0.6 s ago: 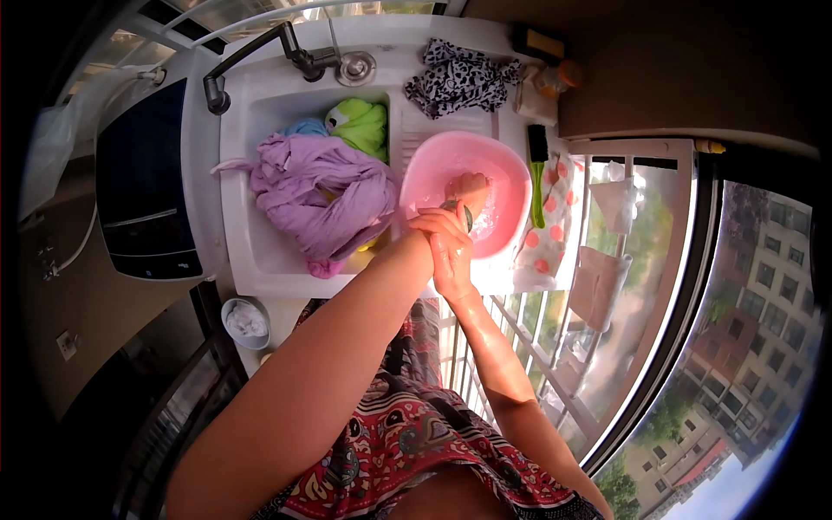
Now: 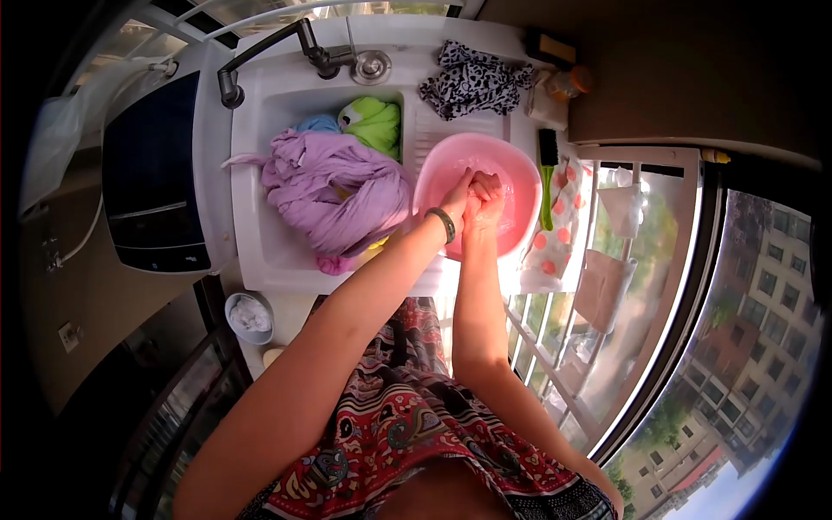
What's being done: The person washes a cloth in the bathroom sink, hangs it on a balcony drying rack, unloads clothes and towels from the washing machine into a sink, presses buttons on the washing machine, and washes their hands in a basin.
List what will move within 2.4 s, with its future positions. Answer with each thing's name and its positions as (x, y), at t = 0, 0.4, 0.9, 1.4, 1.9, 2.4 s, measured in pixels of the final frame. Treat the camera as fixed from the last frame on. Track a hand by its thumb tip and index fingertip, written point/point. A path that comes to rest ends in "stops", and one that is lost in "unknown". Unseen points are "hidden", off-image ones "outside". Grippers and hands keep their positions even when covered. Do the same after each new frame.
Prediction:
left hand: (474, 171)/(487, 187) (491, 200)/(466, 180) (484, 186)/(477, 189) (473, 173)/(489, 184) (500, 194)/(482, 202) (482, 202)/(469, 197)
right hand: (492, 176)/(489, 180) (477, 168)/(480, 174) (446, 234)/(433, 219) (496, 179)/(491, 179) (495, 186)/(494, 181) (496, 199)/(497, 198)

